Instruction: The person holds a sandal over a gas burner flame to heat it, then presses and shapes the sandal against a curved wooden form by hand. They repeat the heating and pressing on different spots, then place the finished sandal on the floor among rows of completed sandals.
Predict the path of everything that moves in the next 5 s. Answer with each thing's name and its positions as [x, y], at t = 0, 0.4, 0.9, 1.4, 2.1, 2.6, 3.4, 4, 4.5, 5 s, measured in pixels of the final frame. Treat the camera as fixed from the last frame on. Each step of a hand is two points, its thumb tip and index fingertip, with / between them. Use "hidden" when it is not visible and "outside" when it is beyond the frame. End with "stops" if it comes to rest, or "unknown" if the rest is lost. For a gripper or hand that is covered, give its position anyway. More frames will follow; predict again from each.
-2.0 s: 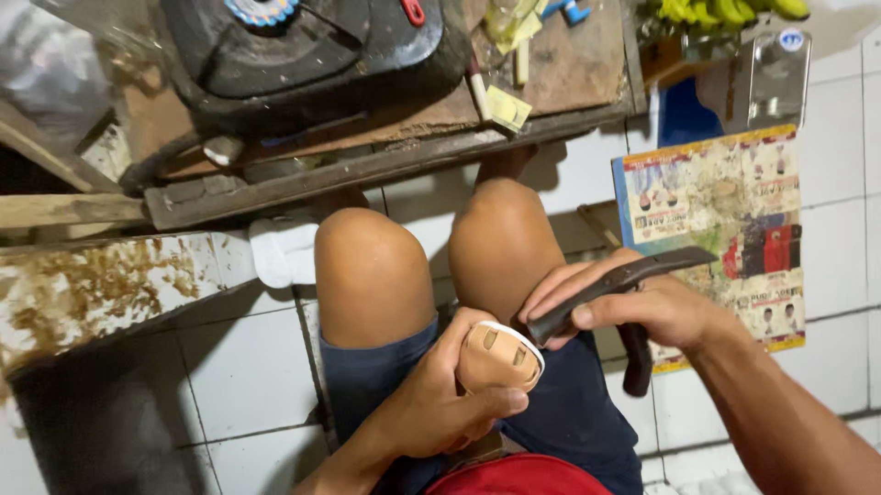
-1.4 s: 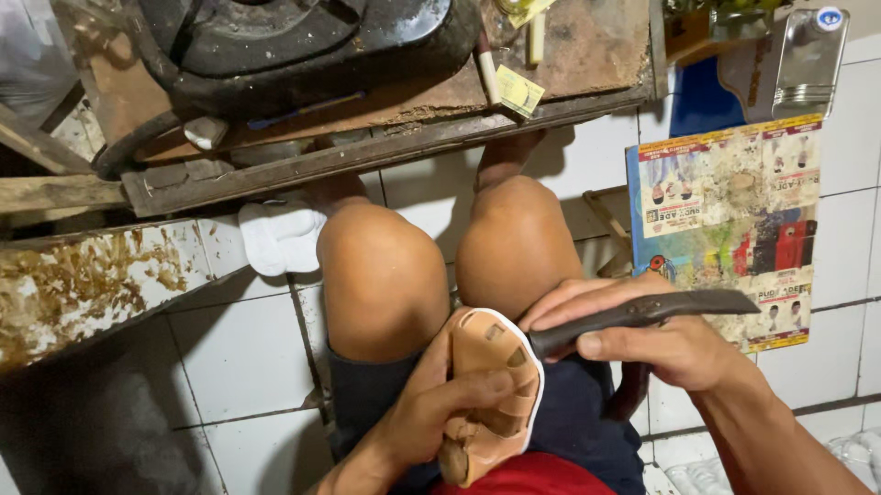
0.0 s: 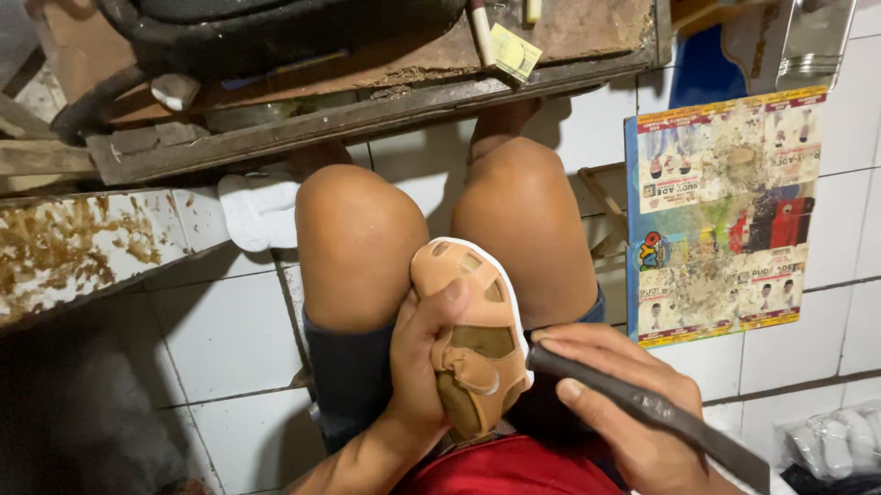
dark metal cobbler's hammer: [644, 407] [634, 376] [634, 334] [649, 310] [669, 290] [657, 300] [674, 290] [625, 369] [628, 351] [622, 359]
tan sandal with white sole on a last: [472, 337] [460, 330] [464, 334] [467, 347] [479, 346] [490, 338] [503, 338] [420, 251] [419, 244] [417, 262]
left hand: [454, 286]/[479, 282] [469, 300]/[485, 298] [462, 303]/[478, 288] [483, 323]/[483, 297] [504, 342]/[496, 307] [517, 353]/[501, 318] [528, 361]/[508, 318] [426, 245]/[402, 200] [434, 235]/[405, 194] [464, 273]/[413, 233]
right hand: [569, 389]/[550, 351] [553, 375]/[529, 347] [577, 332]/[545, 309] [572, 339]/[540, 313] [582, 334]/[547, 311] [600, 333]/[558, 309] [601, 335]/[558, 313] [591, 350]/[541, 297] [566, 334]/[531, 291] [575, 350]/[534, 316]

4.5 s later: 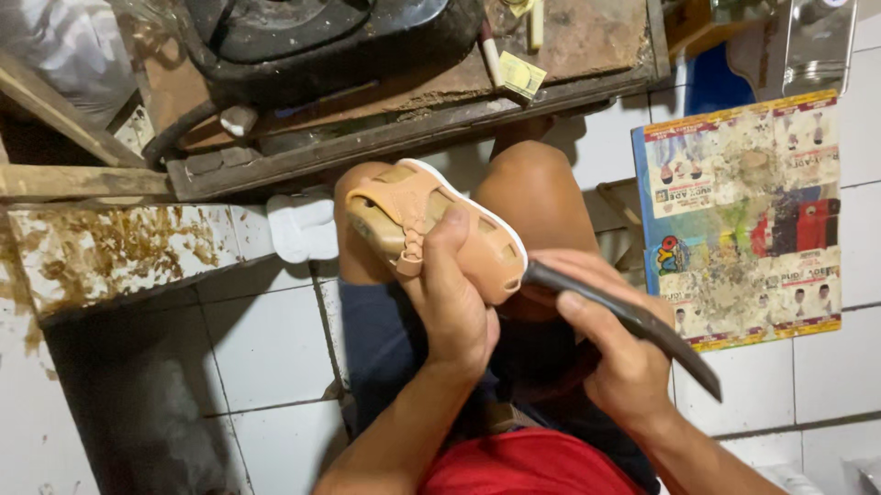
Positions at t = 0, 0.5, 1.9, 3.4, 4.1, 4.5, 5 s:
dark metal cobbler's hammer: [622, 316] [620, 326] [664, 326] [619, 274] [704, 221] [680, 258] [724, 277]
tan sandal with white sole on a last: [435, 231] [435, 252] [469, 293] [464, 293] [491, 299] [532, 306] [540, 318]
left hand: [446, 221]/[423, 190] [476, 259]/[432, 228] [443, 277]/[437, 217] [468, 286]/[475, 227] [529, 364]/[502, 227] [568, 383]/[530, 240] [589, 393]/[551, 248]
right hand: [564, 302]/[534, 269] [577, 323]/[541, 297] [616, 332]/[575, 310] [572, 293]/[535, 279] [662, 206]/[644, 180] [663, 235]/[688, 205] [544, 383]/[575, 294]

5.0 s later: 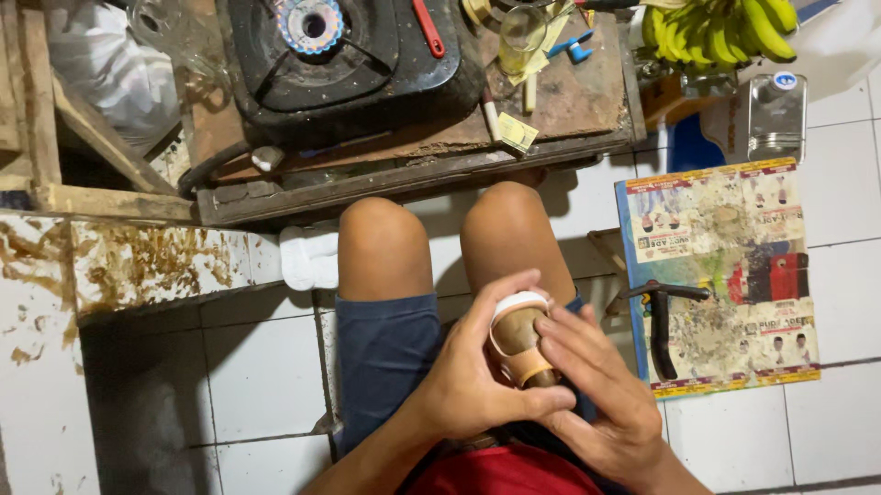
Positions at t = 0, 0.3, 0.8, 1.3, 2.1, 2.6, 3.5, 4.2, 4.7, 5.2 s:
tan sandal with white sole on a last: [524, 341] [533, 391] [532, 411] [535, 392] [553, 265] [583, 265] [547, 349] [535, 350] [535, 359] [542, 377]
left hand: [565, 407]/[535, 280] [566, 461]/[559, 349] [573, 483]/[554, 354] [572, 458]/[556, 340] [575, 288]/[582, 238] [589, 314]/[603, 225] [582, 385]/[543, 267] [565, 387]/[484, 328] [548, 351]/[487, 334] [560, 408]/[496, 344]
right hand: [529, 406]/[555, 320] [540, 460]/[539, 323] [537, 479]/[531, 340] [556, 468]/[560, 304] [592, 334]/[647, 228] [589, 277]/[579, 219] [546, 384]/[599, 352] [527, 400]/[590, 359] [529, 401]/[587, 363] [552, 419]/[595, 386]

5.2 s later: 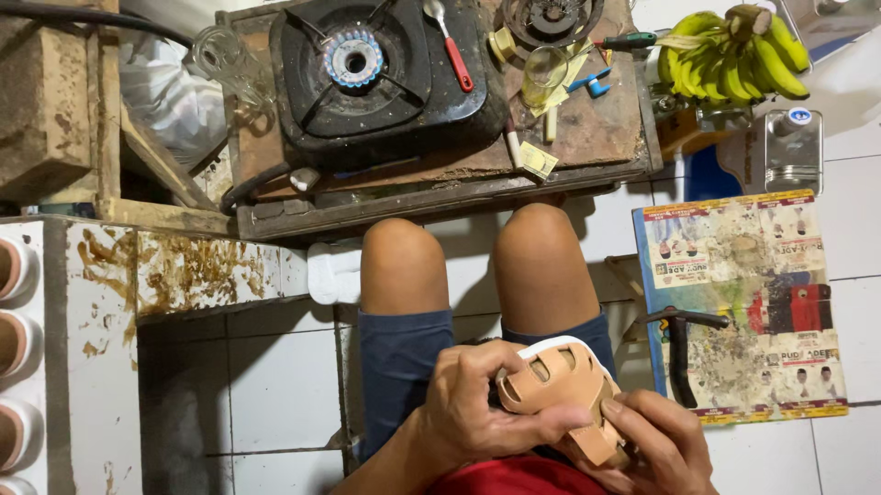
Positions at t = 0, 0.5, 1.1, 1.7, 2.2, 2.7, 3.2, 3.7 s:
tan sandal with white sole on a last: [562, 395] [559, 407] [598, 413] [793, 327] [806, 343] [827, 260] [654, 309] [658, 312]
left hand: [580, 424]/[520, 359] [558, 407]/[511, 376] [574, 447]/[541, 367] [499, 372]/[493, 314] [487, 367]/[489, 331] [544, 321]/[547, 300] [633, 309]/[644, 271] [632, 334]/[633, 284]
right hand: [571, 439]/[614, 406] [577, 467]/[608, 421] [598, 459]/[620, 432] [754, 320]/[785, 330] [789, 348]/[834, 346] [783, 292]/[752, 259] [652, 301]/[641, 253] [634, 308]/[622, 262]

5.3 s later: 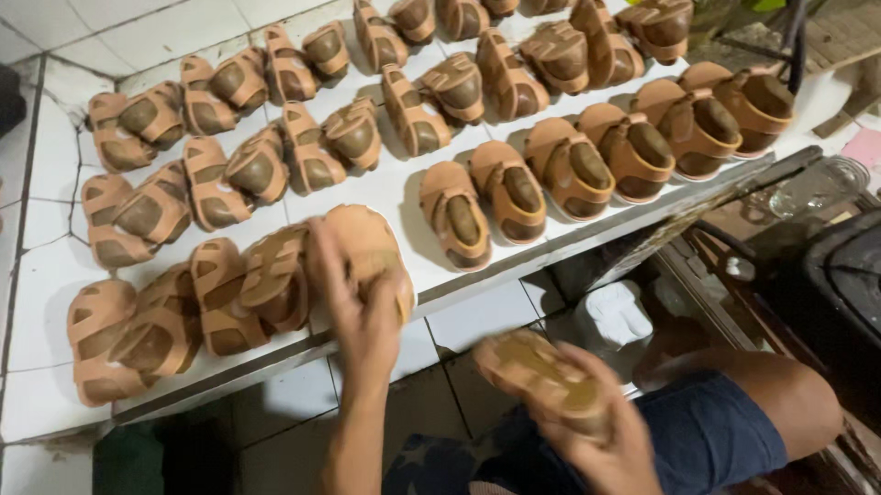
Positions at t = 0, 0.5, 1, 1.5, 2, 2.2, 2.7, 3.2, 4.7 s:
tan soleless sandal upper on a last: [544, 378] outside outside outside outside outside outside outside outside
white rubber sole: hidden hidden hidden [658, 329] [653, 330] [656, 329] [785, 319] [667, 321] [857, 341]
left hand: [377, 276]/[317, 225] [387, 250]/[348, 215] [670, 319]/[650, 295] [664, 338]/[644, 313] [639, 341]/[626, 313] [652, 328]/[640, 299] [805, 336]/[805, 298] [693, 314]/[666, 276] [868, 341]/outside
right hand: [558, 428]/[566, 359] outside/[765, 445] outside outside outside outside outside outside outside

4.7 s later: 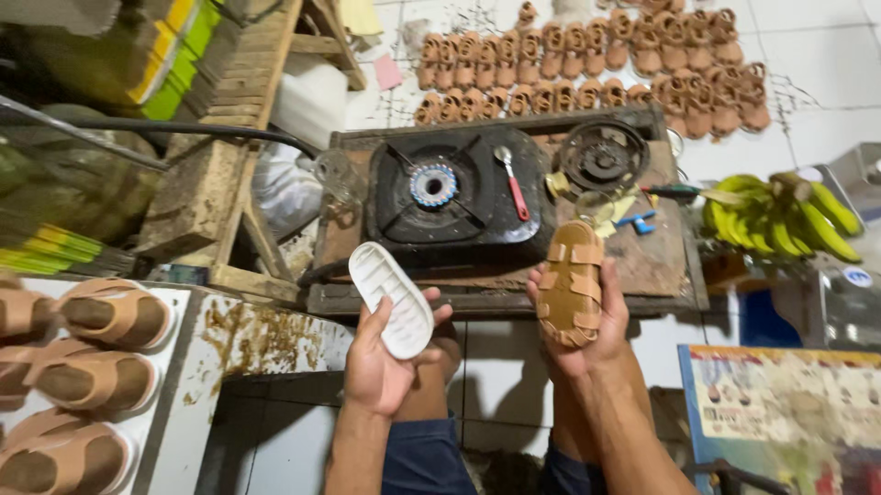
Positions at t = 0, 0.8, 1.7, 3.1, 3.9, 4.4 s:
tan soleless sandal upper on a last: [571, 283] [535, 284] [435, 158] [461, 202] [542, 393] [517, 417]
white rubber sole: [391, 300] [395, 178] [371, 209] [362, 206] [481, 391] [484, 374]
left hand: [387, 300]/[398, 269] [405, 165]/[388, 150] [352, 187]/[353, 176] [317, 195]/[343, 170] [446, 368]/[472, 318] [457, 389]/[484, 344]
right hand: [615, 261]/[564, 254] [561, 256]/[520, 255] [429, 155]/[440, 141] [454, 189]/[464, 183] [523, 429]/[571, 354] [494, 448]/[544, 376]

